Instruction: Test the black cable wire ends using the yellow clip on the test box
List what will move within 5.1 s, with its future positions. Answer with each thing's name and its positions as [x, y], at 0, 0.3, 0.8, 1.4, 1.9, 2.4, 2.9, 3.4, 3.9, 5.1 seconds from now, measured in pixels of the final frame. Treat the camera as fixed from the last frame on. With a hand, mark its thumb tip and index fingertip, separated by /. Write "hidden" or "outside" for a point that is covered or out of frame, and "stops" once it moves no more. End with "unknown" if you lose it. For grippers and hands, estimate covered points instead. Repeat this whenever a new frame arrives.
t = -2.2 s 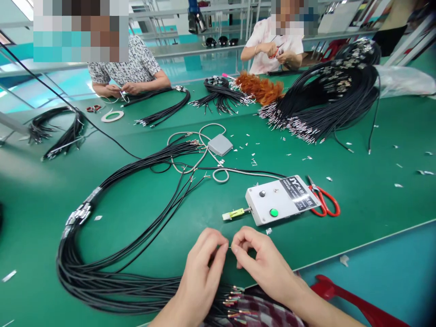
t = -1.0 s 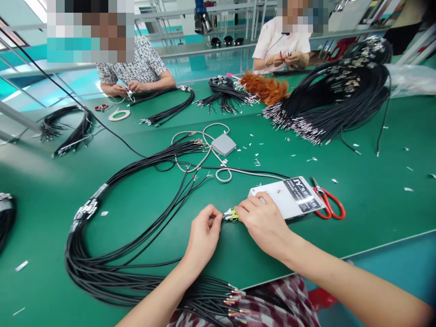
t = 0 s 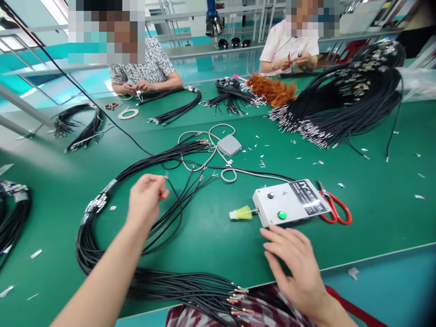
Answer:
black cable: [176, 229] [171, 208] stops
left hand: [168, 178]/[163, 183] [197, 233]/[195, 226] [220, 255]/[224, 260] [225, 246]/[225, 258] [225, 246]/[225, 258] [225, 244]/[224, 258] [225, 247]/[226, 257] [224, 248]/[226, 263] [217, 246]/[223, 246] [225, 244]/[225, 252]
right hand: [272, 251]/[264, 249] [259, 256]/[250, 255] [247, 252]/[242, 252] [238, 240]/[236, 245] [231, 243]/[231, 247] [230, 240]/[229, 247] [228, 247]/[230, 251] [229, 246]/[229, 248] [223, 246]/[226, 253] [237, 247]/[236, 255]

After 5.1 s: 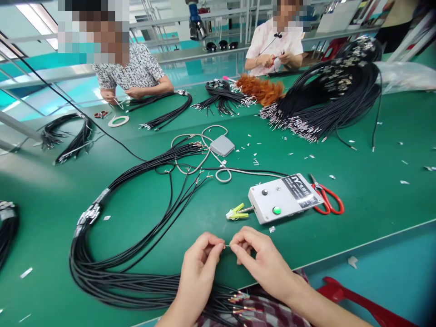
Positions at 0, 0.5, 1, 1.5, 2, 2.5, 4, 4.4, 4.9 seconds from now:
black cable: [160, 275] [161, 273] [164, 258] [169, 252] [172, 249] [158, 265] [154, 265] [158, 264] [161, 257]
left hand: [223, 243]/[223, 252] [224, 241]/[226, 254] [223, 216]/[221, 225] [225, 213]/[224, 221] [223, 214]/[224, 221] [213, 220]/[213, 229] [226, 251]/[221, 263] [227, 243]/[222, 256] [223, 215]/[222, 223]
right hand: [235, 245]/[234, 254] [233, 240]/[237, 247] [242, 209]/[242, 214] [241, 213]/[239, 212] [284, 223]/[280, 224] [266, 230]/[260, 226] [237, 250]/[241, 257] [236, 240]/[240, 247] [242, 207]/[238, 212]

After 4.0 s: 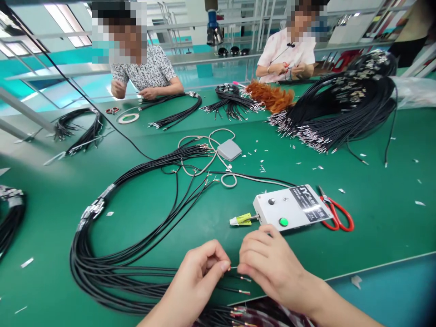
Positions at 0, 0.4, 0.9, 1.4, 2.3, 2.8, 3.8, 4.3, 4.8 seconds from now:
black cable: [157, 269] [160, 267] [163, 260] [167, 255] [154, 266] [106, 181] hidden hidden hidden
left hand: [231, 260]/[225, 272] [231, 252]/[225, 264] [228, 221]/[226, 229] [230, 219]/[229, 227] [215, 232]/[217, 227] [126, 191]/[127, 187] [232, 255]/[234, 265] [239, 253]/[227, 261] [244, 254]/[238, 255]
right hand: [242, 260]/[246, 268] [241, 250]/[245, 257] [248, 215]/[243, 219] [247, 218]/[242, 216] [283, 250]/[279, 252] [248, 272]/[243, 279] [248, 247]/[242, 251] [240, 252]/[236, 256] [231, 249]/[232, 261]

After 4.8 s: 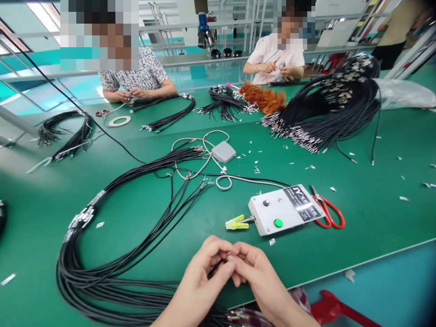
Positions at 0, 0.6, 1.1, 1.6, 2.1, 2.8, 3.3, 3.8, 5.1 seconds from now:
black cable: [157, 282] [159, 283] [157, 279] [162, 272] [165, 270] [183, 266] [165, 230] hidden hidden
left hand: [239, 258]/[234, 259] [225, 250]/[226, 261] [221, 230]/[222, 239] [223, 223]/[223, 232] [223, 224]/[225, 231] [197, 209]/[195, 216] [188, 313]/[210, 293] [228, 264]/[229, 275] [226, 258]/[227, 275]
right hand: [226, 254]/[228, 265] [234, 256]/[231, 251] [241, 224]/[241, 223] [243, 221]/[243, 225] [285, 226]/[278, 224] [285, 253]/[281, 254] [274, 260]/[266, 257] [251, 255]/[248, 255] [233, 259]/[233, 267]

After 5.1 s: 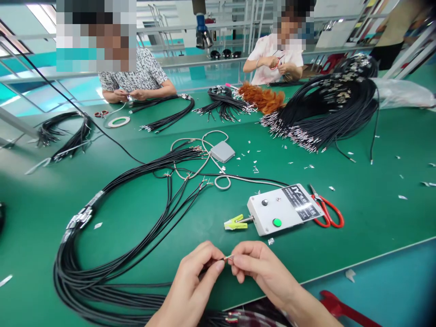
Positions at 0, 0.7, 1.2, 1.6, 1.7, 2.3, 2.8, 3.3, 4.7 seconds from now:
black cable: [154, 285] [152, 287] [153, 284] [158, 292] [160, 287] [162, 276] [160, 273] [162, 270] [163, 228]
left hand: [223, 258]/[225, 275] [221, 256]/[224, 257] [226, 248]/[225, 256] [227, 253]/[226, 264] [225, 251]/[224, 262] [221, 241]/[223, 255] [220, 225]/[218, 235] [222, 223]/[222, 234] [204, 313]/[208, 312]
right hand: [230, 259]/[231, 267] [222, 259]/[226, 270] [223, 256]/[232, 268] [233, 257]/[234, 267] [233, 255]/[234, 265] [234, 234]/[235, 240] [236, 222]/[239, 226] [241, 225]/[239, 218] [273, 259]/[262, 262]

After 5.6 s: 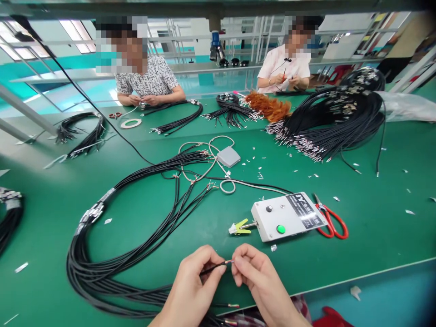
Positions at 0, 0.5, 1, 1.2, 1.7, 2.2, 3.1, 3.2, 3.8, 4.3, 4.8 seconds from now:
black cable: [157, 290] [156, 291] [155, 292] [158, 289] [160, 291] [162, 286] [169, 261] [169, 260] [173, 259] [155, 280] [174, 224]
left hand: [223, 264]/[221, 277] [227, 259]/[219, 269] [226, 259]/[219, 265] [229, 259]/[233, 252] [219, 253]/[222, 265] [222, 244]/[222, 256] [224, 224]/[222, 232] [224, 223]/[223, 232] [223, 224]/[223, 232] [213, 230]/[214, 225] [210, 254]/[203, 250]
right hand: [234, 256]/[234, 263] [228, 257]/[228, 265] [222, 255]/[222, 258] [221, 254]/[222, 260] [234, 252]/[229, 261] [239, 239]/[237, 244] [243, 225]/[243, 226] [243, 224]/[242, 225] [291, 243]/[284, 248] [284, 261]/[275, 265] [274, 263]/[263, 263]

